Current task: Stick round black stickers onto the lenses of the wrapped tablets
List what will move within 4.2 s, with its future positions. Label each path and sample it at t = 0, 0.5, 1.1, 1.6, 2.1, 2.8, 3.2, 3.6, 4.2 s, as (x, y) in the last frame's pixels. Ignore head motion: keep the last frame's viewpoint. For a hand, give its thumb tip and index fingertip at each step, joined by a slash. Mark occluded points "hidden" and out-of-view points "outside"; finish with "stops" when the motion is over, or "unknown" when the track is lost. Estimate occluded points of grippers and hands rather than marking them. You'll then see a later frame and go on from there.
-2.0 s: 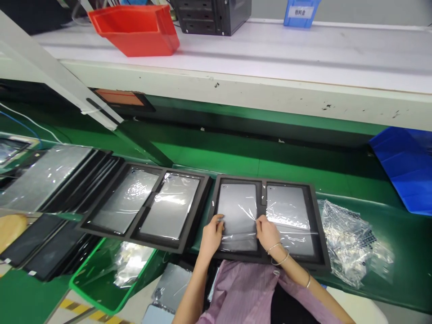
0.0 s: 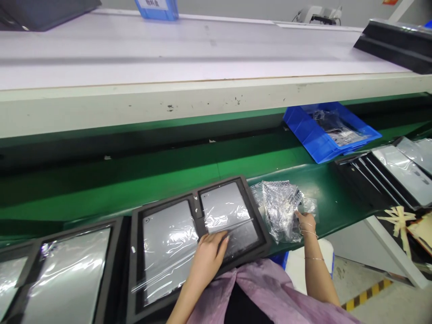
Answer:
left hand: (227, 238)/(230, 234) (224, 246)/(224, 231) (225, 237)/(224, 231) (228, 236)/(225, 231) (228, 237)/(226, 230) (182, 243)/(182, 235) (166, 254)/(163, 244) (168, 255)/(162, 246) (166, 258)/(158, 247)
right hand: (299, 208)/(301, 212) (300, 208)/(303, 210) (205, 195)/(204, 197) (207, 193)/(208, 199) (207, 195)/(207, 199) (188, 197)/(192, 203) (145, 226)/(145, 230) (148, 224)/(148, 227) (128, 215)/(138, 221)

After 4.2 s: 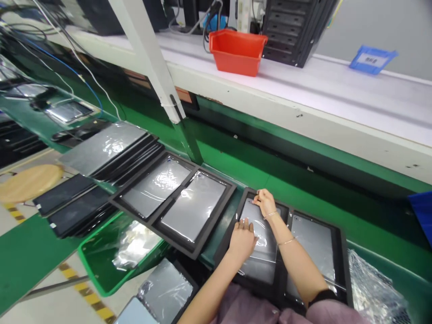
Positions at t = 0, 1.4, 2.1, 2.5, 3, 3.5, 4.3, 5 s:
large clear sheet of round black stickers: (371, 288) (392, 316) outside outside (356, 295) (325, 274) (291, 260) (251, 221)
round black lens sticker: hidden hidden hidden hidden hidden hidden (315, 232) (298, 216)
left hand: (257, 238)/(252, 224) (379, 304)/(370, 291) (373, 286)/(356, 262) (366, 296)/(351, 248) (330, 266)/(326, 267) (314, 258)/(317, 263) (278, 253)/(280, 258) (238, 228)/(233, 226)
right hand: (257, 188)/(257, 196) outside outside outside/(402, 312) (378, 301)/(364, 291) (323, 262)/(317, 258) (321, 232)/(316, 233) (302, 220)/(297, 219)

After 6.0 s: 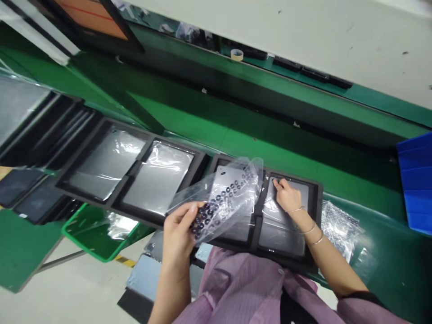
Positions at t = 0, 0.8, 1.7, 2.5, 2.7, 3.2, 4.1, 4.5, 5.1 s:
large clear sheet of round black stickers: (219, 202) (213, 247) (174, 219) (175, 219) (176, 219) (178, 219) (186, 264) (269, 253) (343, 243)
round black lens sticker: hidden (202, 244) (218, 170) (219, 171) (219, 171) (218, 171) (218, 170) (221, 167) (221, 167)
left hand: (200, 206)/(201, 206) (205, 248)/(210, 243) (151, 219)/(156, 221) (139, 229)/(149, 227) (140, 229)/(150, 227) (143, 228)/(153, 227) (140, 282)/(153, 279) unknown
right hand: (279, 189)/(272, 181) (211, 246)/(201, 243) (220, 172)/(220, 173) (221, 173)/(220, 174) (221, 172)/(220, 173) (220, 172)/(219, 173) (224, 175)/(218, 171) (247, 202)/(236, 186) (373, 265)/(356, 256)

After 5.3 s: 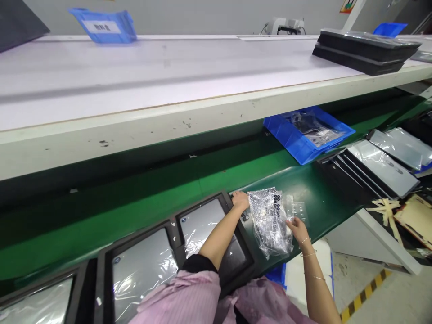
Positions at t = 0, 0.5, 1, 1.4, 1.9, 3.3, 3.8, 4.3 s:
small clear sheet of lens films: hidden (252, 245) (197, 305) outside (160, 303) (132, 299) (135, 293) (165, 304)
left hand: (252, 199)/(248, 194) (254, 227)/(252, 224) (196, 296)/(193, 263) (177, 318)/(177, 284) (156, 313)/(149, 289) (153, 319)/(151, 301) (139, 317)/(144, 292) (175, 264)/(186, 257)
right hand: (284, 220)/(288, 222) (267, 225)/(260, 219) (204, 286)/(188, 288) outside/(167, 315) (167, 304)/(159, 292) (160, 304)/(155, 298) (164, 285)/(162, 282) (189, 224)/(187, 225)

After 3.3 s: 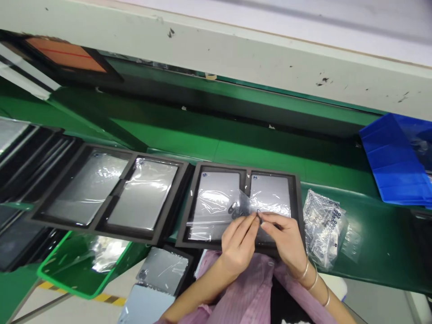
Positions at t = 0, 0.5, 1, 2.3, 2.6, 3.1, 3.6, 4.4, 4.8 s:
small clear sheet of lens films: (242, 207) (242, 204) (235, 223) (239, 215) (239, 216) (241, 216) (243, 216) (242, 214) (242, 207)
left hand: (252, 230)/(263, 219) (241, 221)/(252, 209) (249, 202)/(254, 203) (253, 196)/(254, 184) (254, 197)/(255, 184) (254, 198)/(258, 186) (256, 196)/(259, 185) (254, 194)/(256, 182) (251, 190)/(258, 175)
right hand: (259, 224)/(256, 217) (257, 213)/(255, 210) (260, 180)/(256, 180) (260, 180)/(256, 180) (260, 181)/(255, 180) (266, 186)/(258, 182) (265, 183)/(258, 182) (265, 183)/(259, 178) (264, 179)/(259, 180)

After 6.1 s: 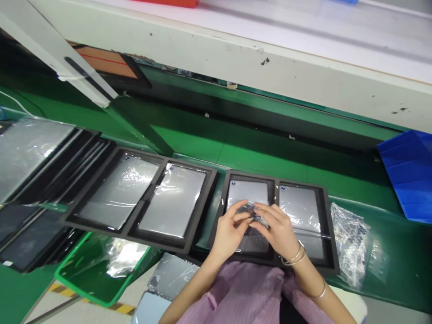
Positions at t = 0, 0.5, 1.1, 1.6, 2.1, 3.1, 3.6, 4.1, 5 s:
small clear sheet of lens films: (251, 225) (244, 218) (224, 235) (209, 219) (208, 218) (210, 219) (212, 220) (210, 217) (207, 204)
left hand: (250, 220)/(248, 203) (241, 219)/(240, 203) (233, 210)/(239, 210) (236, 200)/(234, 192) (235, 199)/(234, 192) (236, 199)/(236, 187) (238, 197)/(237, 187) (236, 193)/(231, 185) (234, 190)/(234, 184)
right hand: (253, 222)/(251, 213) (259, 212)/(253, 212) (247, 197)/(241, 195) (239, 185)/(234, 185) (240, 186)/(233, 186) (244, 185)/(236, 184) (244, 188)/(237, 188) (245, 188)/(236, 185) (247, 188)/(238, 184)

